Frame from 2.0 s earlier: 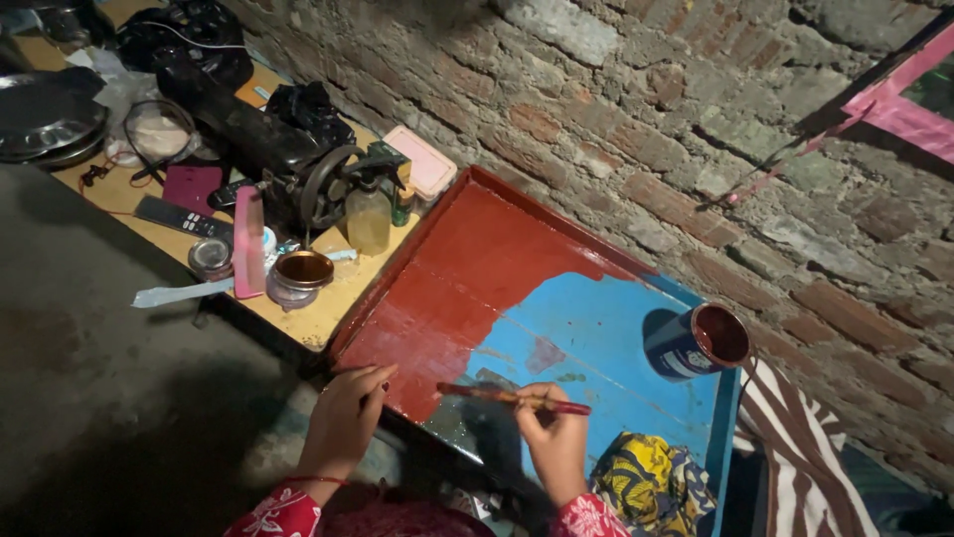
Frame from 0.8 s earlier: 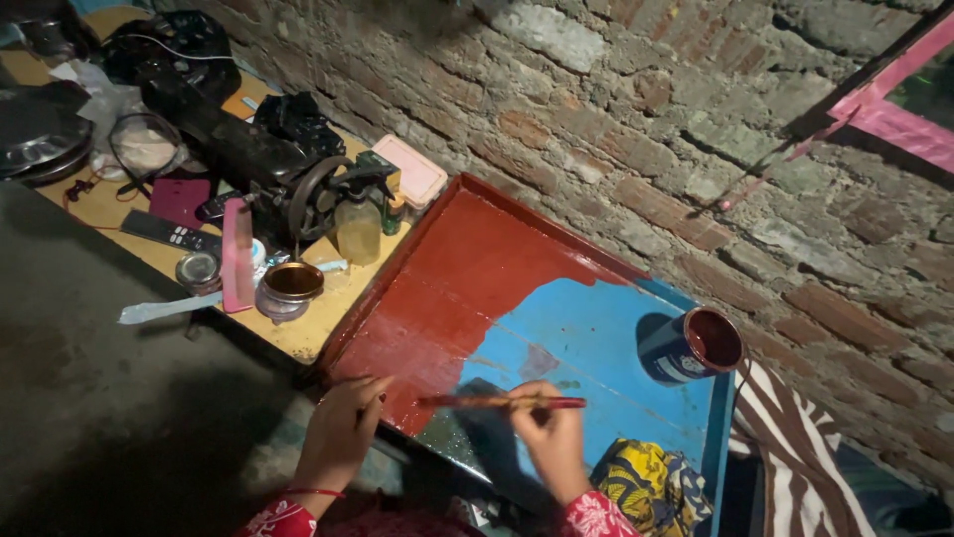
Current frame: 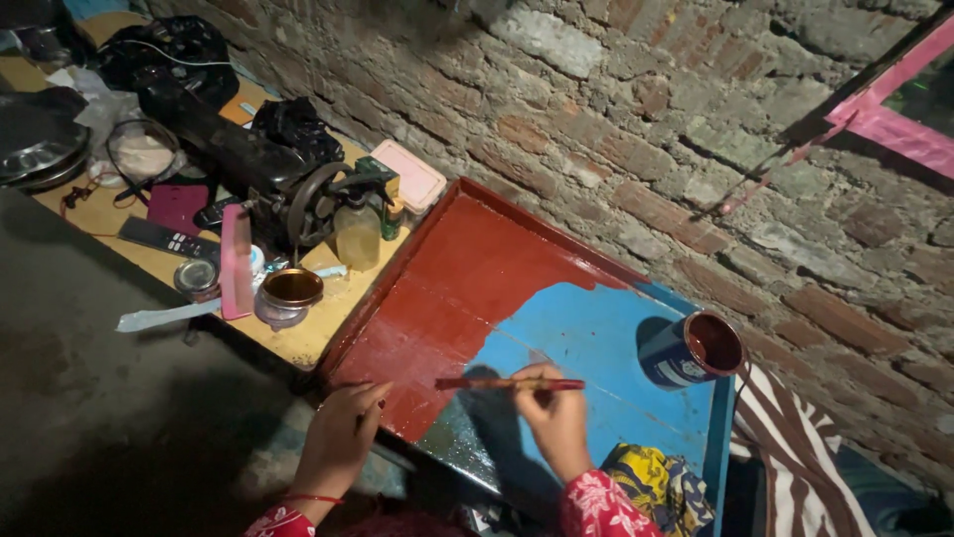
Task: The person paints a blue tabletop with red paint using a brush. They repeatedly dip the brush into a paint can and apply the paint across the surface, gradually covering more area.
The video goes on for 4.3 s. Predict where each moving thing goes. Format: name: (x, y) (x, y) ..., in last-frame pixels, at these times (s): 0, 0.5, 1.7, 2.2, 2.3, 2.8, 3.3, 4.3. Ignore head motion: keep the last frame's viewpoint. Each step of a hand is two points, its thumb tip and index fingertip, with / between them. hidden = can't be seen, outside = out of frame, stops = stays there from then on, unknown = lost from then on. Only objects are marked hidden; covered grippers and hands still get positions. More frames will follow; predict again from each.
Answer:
red-handled paintbrush: (510, 383) (527, 368) (528, 363) (519, 375) (526, 376) (520, 383) (507, 418) (484, 429)
left hand: (376, 403)/(385, 381) (376, 404)/(386, 383) (373, 403)/(384, 383) (371, 402)/(383, 384) (372, 401)/(384, 384) (382, 403)/(392, 383) (396, 408)/(406, 384) (393, 426)/(397, 405)
right hand: (522, 387)/(521, 380) (532, 372)/(532, 367) (530, 371)/(529, 364) (523, 381)/(525, 374) (528, 382)/(530, 374) (519, 400)/(520, 388) (511, 429)/(511, 418) (501, 434)/(496, 423)

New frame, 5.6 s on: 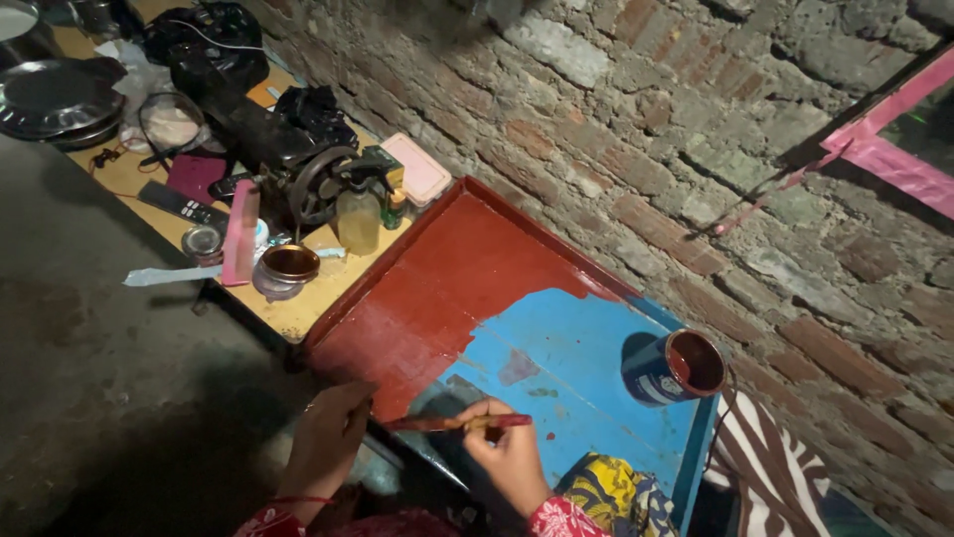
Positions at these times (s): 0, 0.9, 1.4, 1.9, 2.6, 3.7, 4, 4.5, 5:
red-handled paintbrush: (456, 424) (475, 411) (455, 428) (487, 399) (470, 422) (437, 461) (446, 463) (482, 406) (476, 399)
right hand: (476, 429)/(470, 418) (482, 424)/(479, 414) (468, 438)/(462, 428) (493, 408)/(492, 400) (476, 433)/(474, 420) (444, 475)/(440, 462) (451, 474)/(447, 458) (484, 425)/(485, 410) (476, 423)/(474, 411)

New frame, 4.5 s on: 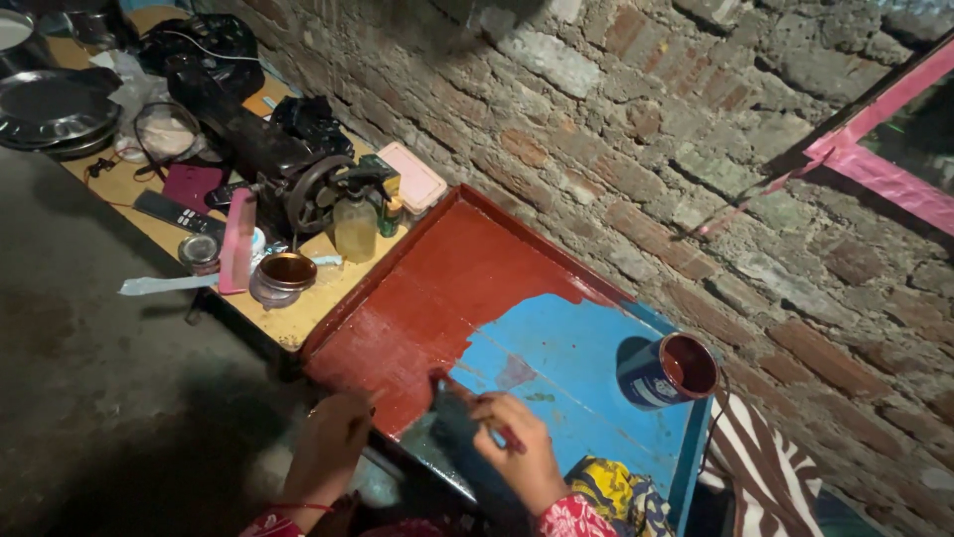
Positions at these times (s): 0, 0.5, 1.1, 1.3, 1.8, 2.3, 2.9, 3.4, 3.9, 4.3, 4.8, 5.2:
red-handled paintbrush: (479, 410) (472, 404) (483, 391) (476, 400) (497, 371) (494, 364) (502, 367) (769, 396) (749, 392) (762, 421) (761, 447) (735, 446)
left hand: (368, 416)/(370, 406) (364, 403)/(375, 379) (361, 387)/(375, 370) (360, 382)/(374, 365) (352, 378)/(369, 360) (355, 375)/(371, 356) (375, 376)/(390, 358) (412, 413)/(417, 393) (439, 440)/(444, 419) (447, 443)/(456, 422) (455, 441)/(463, 422) (439, 440)/(446, 420)
right hand: (481, 429)/(481, 414) (473, 428)/(471, 416) (480, 410)/(477, 401) (476, 414)/(471, 406) (498, 385)/(494, 374) (495, 381)/(490, 370) (501, 387)/(493, 376) (769, 391)/(775, 384) (749, 393)/(754, 387) (756, 415)/(759, 408) (756, 446)/(762, 431) (732, 458)/(729, 439)

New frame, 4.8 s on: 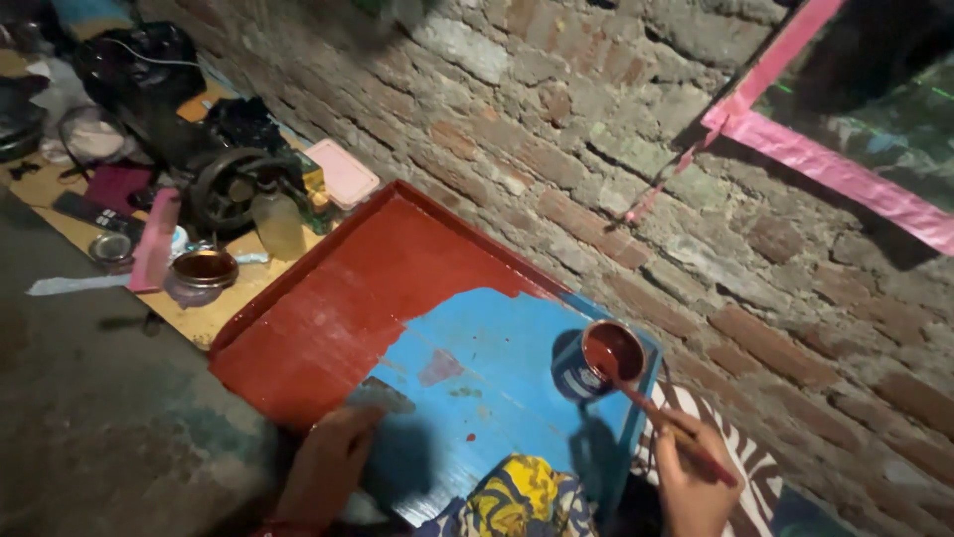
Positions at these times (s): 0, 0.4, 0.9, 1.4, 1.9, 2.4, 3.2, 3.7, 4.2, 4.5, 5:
red-handled paintbrush: (669, 427) (653, 430) (545, 393) (452, 357) (440, 357) (436, 348) (433, 343) (447, 341) (440, 338) (444, 337) (384, 370)
left hand: (367, 431)/(378, 412) (353, 431)/(361, 410) (312, 400)/(320, 377) (279, 389)/(295, 366) (270, 387)/(288, 366) (270, 389)/(288, 365) (275, 386)/(296, 362) (274, 386)/(293, 366) (271, 381)/(290, 360) stops
right hand: (664, 426)/(671, 411) (650, 442)/(648, 423) (542, 401)/(547, 386) (449, 366)/(449, 354) (439, 361)/(438, 352) (433, 357)/(430, 347) (431, 353)/(430, 342) (447, 344)/(450, 335) (437, 345)/(440, 335) (438, 342)/(441, 333) (380, 374)/(378, 366)

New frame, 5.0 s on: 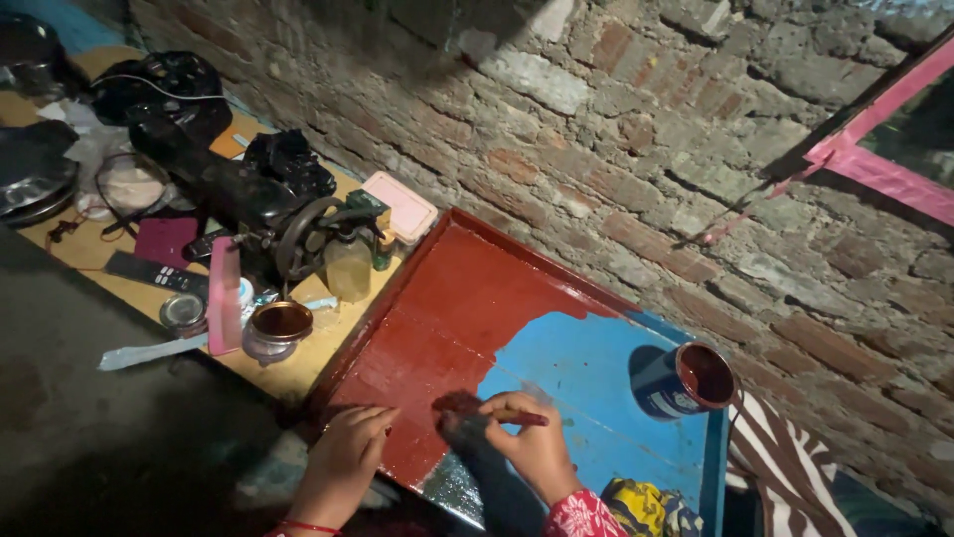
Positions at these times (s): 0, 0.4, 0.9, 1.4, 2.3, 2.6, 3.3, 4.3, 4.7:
red-handled paintbrush: (495, 413) (497, 407) (505, 414) (516, 406) (735, 389) (777, 416) (789, 436) (823, 433) (574, 406)
left hand: (379, 432)/(391, 408) (378, 429)/(389, 409) (378, 432)/(391, 410) (385, 430)/(395, 409) (429, 464)/(435, 444) (447, 486)/(453, 457) (482, 500)/(488, 475) (471, 492)/(478, 461) (439, 493)/(445, 464)
right hand: (492, 418)/(488, 409) (496, 419)/(491, 408) (502, 423)/(498, 409) (514, 413)/(514, 400) (735, 387)/(751, 385) (762, 406)/(774, 406) (780, 438)/(785, 422) (815, 436)/(814, 419) (585, 420)/(577, 402)

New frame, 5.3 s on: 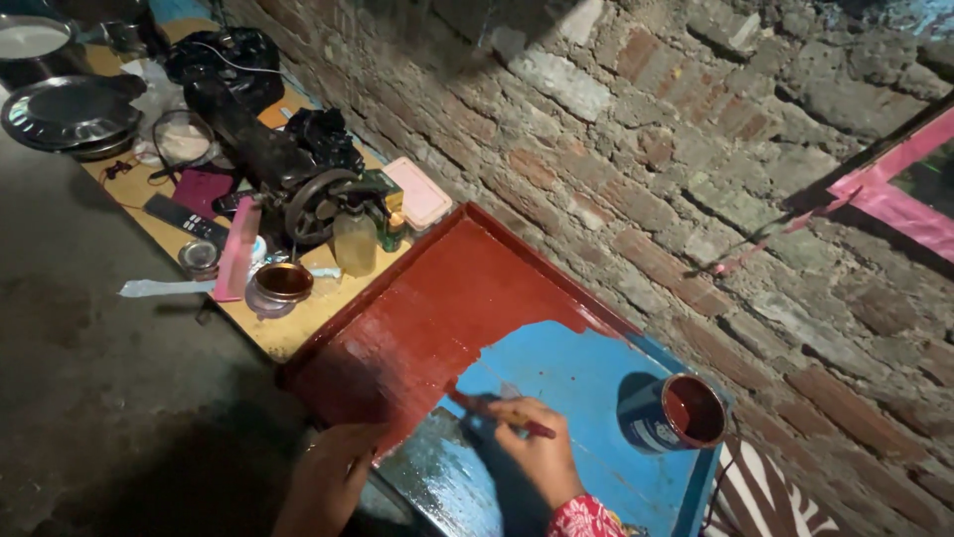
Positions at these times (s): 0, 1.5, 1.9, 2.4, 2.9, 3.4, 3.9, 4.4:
red-handled paintbrush: (501, 413) (508, 393) (506, 380) (498, 385) (460, 440) (470, 437) (438, 474) (467, 444)
right hand: (502, 423)/(497, 404) (506, 406)/(500, 387) (506, 391)/(502, 375) (493, 394)/(490, 378) (461, 455)/(457, 430) (463, 457)/(460, 432) (440, 486)/(434, 461) (468, 459)/(462, 441)

